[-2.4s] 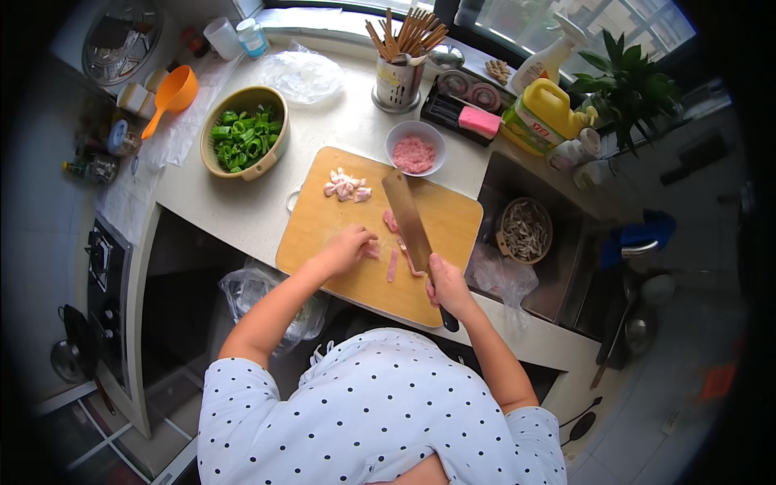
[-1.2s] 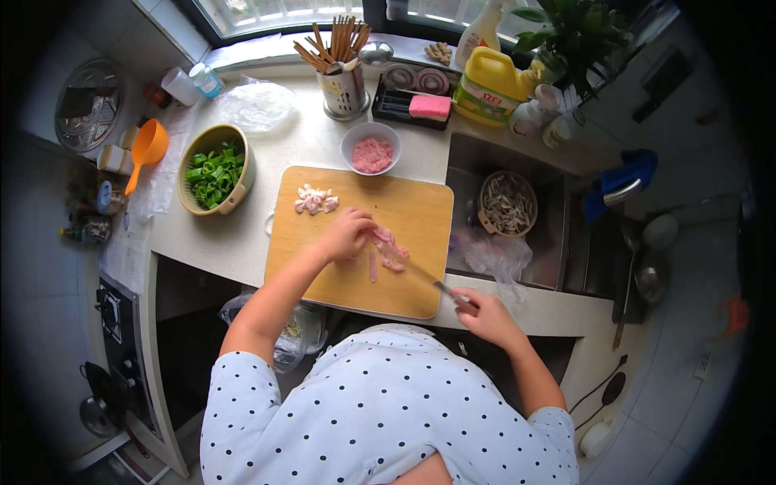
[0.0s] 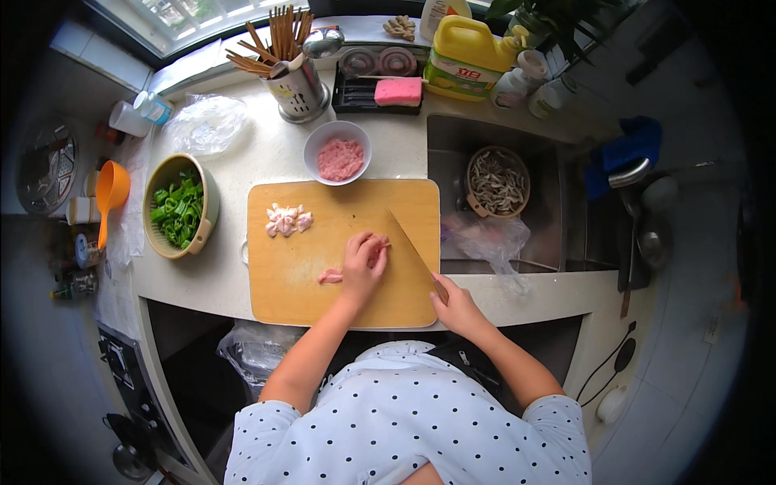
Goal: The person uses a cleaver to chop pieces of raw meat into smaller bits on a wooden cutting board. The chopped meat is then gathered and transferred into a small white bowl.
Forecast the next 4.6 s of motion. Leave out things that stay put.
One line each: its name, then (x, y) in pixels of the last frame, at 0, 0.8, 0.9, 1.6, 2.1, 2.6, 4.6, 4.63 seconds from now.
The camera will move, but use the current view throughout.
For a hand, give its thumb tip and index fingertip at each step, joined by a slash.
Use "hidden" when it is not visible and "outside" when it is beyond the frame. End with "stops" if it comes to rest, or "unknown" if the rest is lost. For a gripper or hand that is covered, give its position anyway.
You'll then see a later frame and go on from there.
steel cleaver: (415, 251) (380, 229) (399, 237) (403, 248) (411, 250) (389, 259) (389, 247) (389, 252)
right hand: (432, 292)/(434, 274) (407, 258)/(407, 257) (425, 265)/(423, 266) (430, 276)/(428, 279) (435, 280)/(430, 294) (420, 289)/(428, 284) (420, 273)/(420, 276) (420, 276)/(421, 278)

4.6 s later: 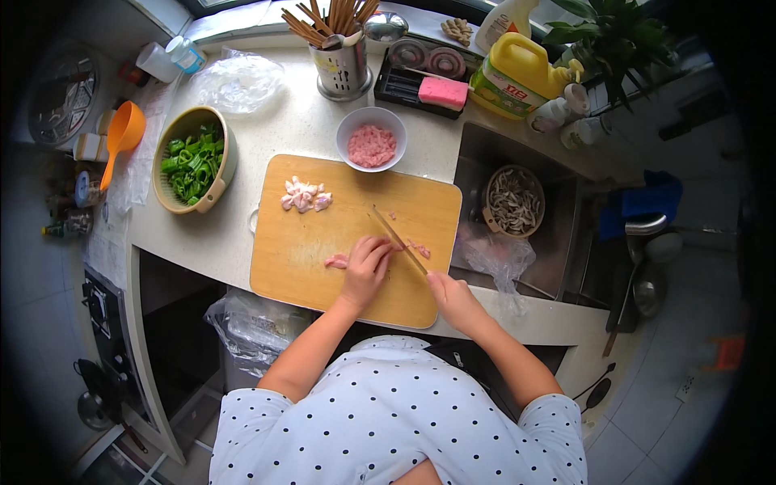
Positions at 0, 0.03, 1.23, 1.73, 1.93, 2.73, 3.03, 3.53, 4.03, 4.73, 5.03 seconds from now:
steel cleaver: (403, 244) (401, 249) (389, 241) (400, 258) (383, 242) (364, 225) (397, 236) (388, 253) (380, 242) (388, 247) (359, 240)
bunch of raw pink meat strips: (395, 247) (395, 248) (396, 242) (387, 245) (386, 244) (384, 245) (379, 252) (366, 244) (363, 243) stops
left hand: (388, 255)/(387, 247) (388, 255)/(388, 247) (386, 252)/(385, 246) (380, 254)/(381, 245) (381, 255)/(382, 244) (382, 260)/(382, 251) (378, 266)/(376, 253) (363, 250)/(364, 243) (361, 248)/(362, 241) (359, 252)/(358, 245) (360, 253)/(360, 247)
right hand: (429, 276)/(426, 278) (428, 278)/(426, 280) (413, 273)/(412, 275) (425, 285)/(425, 285) (405, 275)/(407, 274) (394, 262)/(395, 264) (421, 271)/(421, 277) (414, 286)/(413, 291) (401, 271)/(403, 277) (410, 279)/(414, 289) (387, 275)/(392, 283)

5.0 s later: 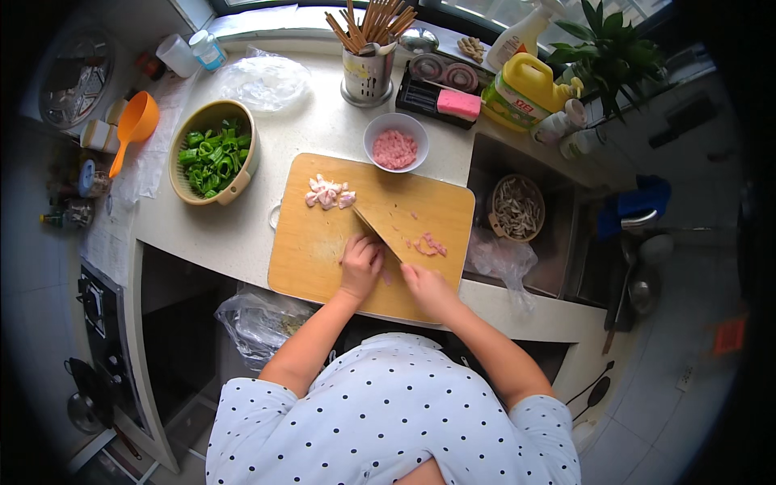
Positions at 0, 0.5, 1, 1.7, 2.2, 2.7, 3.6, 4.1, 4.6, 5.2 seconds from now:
steel cleaver: (381, 238) (405, 240) (395, 247) (395, 243) (392, 248) (402, 236) (378, 244) (396, 261) (386, 242) (405, 244)
bunch of raw pink meat strips: (377, 244) (381, 249) (381, 248) (376, 245) (379, 244) (377, 247) (378, 247) (379, 248) (381, 253) (395, 251)
right hand: (408, 270)/(410, 280) (426, 272)/(422, 279) (421, 278)/(421, 286) (421, 270)/(421, 281) (418, 274)/(419, 285) (429, 269)/(429, 281) (407, 277)/(410, 275) (425, 285)/(425, 287) (410, 267)/(412, 274) (431, 275)/(431, 283)

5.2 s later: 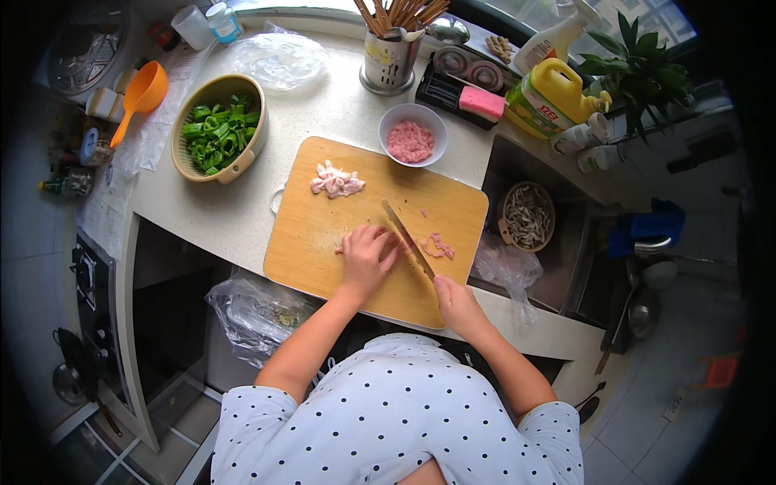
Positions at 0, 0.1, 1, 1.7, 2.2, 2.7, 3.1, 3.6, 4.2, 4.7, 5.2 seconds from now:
steel cleaver: (411, 242) (412, 240) (385, 239) (400, 238) (401, 237) (420, 237) (414, 239) (384, 227) (409, 243) (397, 251) (369, 225)
bunch of raw pink meat strips: (399, 249) (400, 247) (409, 247) (400, 246) (391, 244) (389, 242) (384, 242) (387, 234) (390, 243) (390, 240) (391, 236)
left hand: (392, 247)/(390, 240) (393, 244)/(392, 237) (379, 248)/(379, 241) (402, 261)/(400, 234) (402, 254)/(382, 221) (395, 239)/(391, 230) (386, 245)/(383, 234) (386, 244)/(392, 232) stops
right hand: (436, 278)/(434, 286) (436, 277)/(434, 285) (407, 271)/(409, 279) (425, 277)/(425, 272) (425, 269)/(425, 265) (441, 272)/(436, 274) (434, 278)/(430, 278) (411, 265)/(411, 266) (434, 282)/(430, 279) (427, 285)/(423, 280) (402, 262)/(400, 258)

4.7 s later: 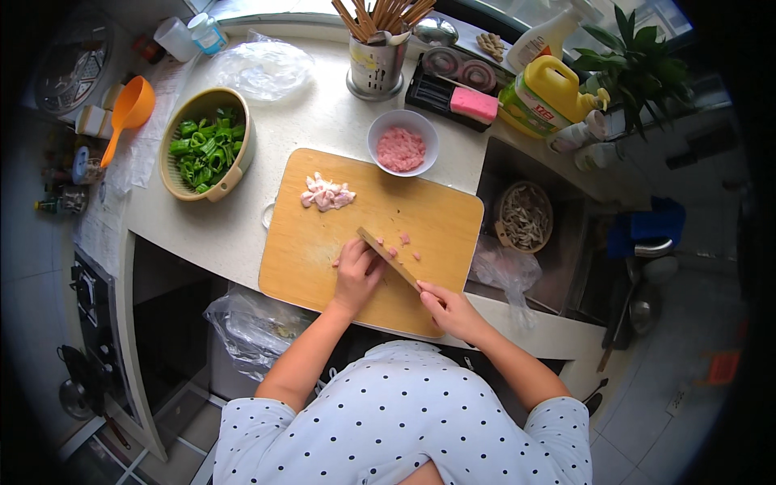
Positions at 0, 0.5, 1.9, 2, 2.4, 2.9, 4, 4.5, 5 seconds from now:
steel cleaver: (392, 261) (362, 236) (391, 268) (387, 270) (397, 249) (366, 253) (396, 266) (369, 261) (379, 281)
bunch of raw pink meat strips: (384, 250) (385, 246) (396, 245) (396, 245) (374, 262) (400, 248) stops
small raw pink meat piece: (336, 263) (336, 263) hidden hidden hidden hidden (362, 261) stops
left hand: (382, 258)/(385, 246) (380, 255)/(384, 247) (373, 266)/(373, 258) (370, 265)/(371, 256) (374, 271)/(371, 260) (369, 268)/(368, 260) (367, 261)/(364, 257) (366, 264)/(365, 260) (362, 272)/(364, 265)
right hand: (423, 295)/(419, 288) (396, 274)/(395, 268) (419, 303)/(416, 299) (414, 302)/(412, 298) (417, 283)/(415, 288) (395, 289)/(396, 285) (423, 305)/(419, 299) (396, 298)/(396, 295) (403, 310)/(403, 306)

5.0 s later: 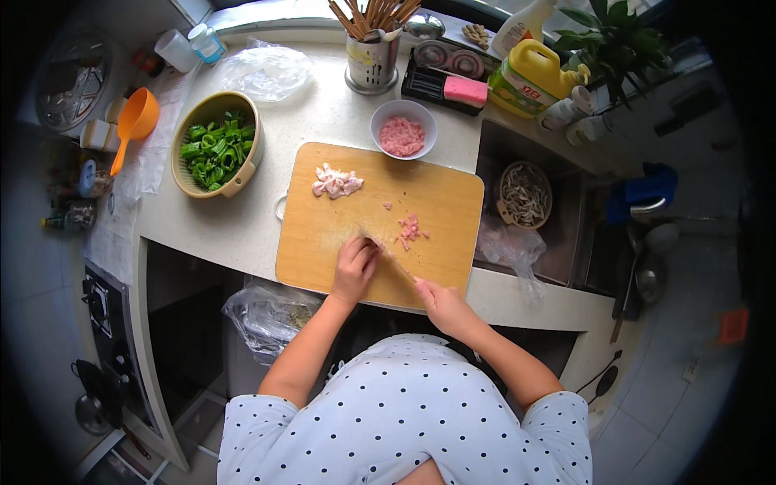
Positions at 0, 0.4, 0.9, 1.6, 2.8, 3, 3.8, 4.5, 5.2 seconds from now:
steel cleaver: (392, 261) (362, 233) (396, 238) (394, 251) (400, 239) (392, 242) (398, 236) (434, 227) (402, 242)
small raw pink meat piece: (377, 245) (378, 250) (381, 245) (380, 244) (375, 250) (373, 249) (371, 243) (348, 248) (370, 239)
left hand: (374, 255)/(376, 248) (373, 257)/(373, 248) (385, 250)/(380, 238) (379, 250)/(378, 244) (372, 264)/(372, 254) (371, 255)/(372, 247) (376, 245)/(376, 238) (400, 236)/(399, 229) (369, 243)/(367, 239)
right hand: (417, 285)/(416, 284) (389, 264)/(392, 267) (422, 271)/(421, 277) (421, 276)/(418, 278) (423, 270)/(419, 272) (422, 274)/(415, 276) (425, 271)/(422, 273) (462, 249)/(453, 281) (431, 270)/(431, 295)

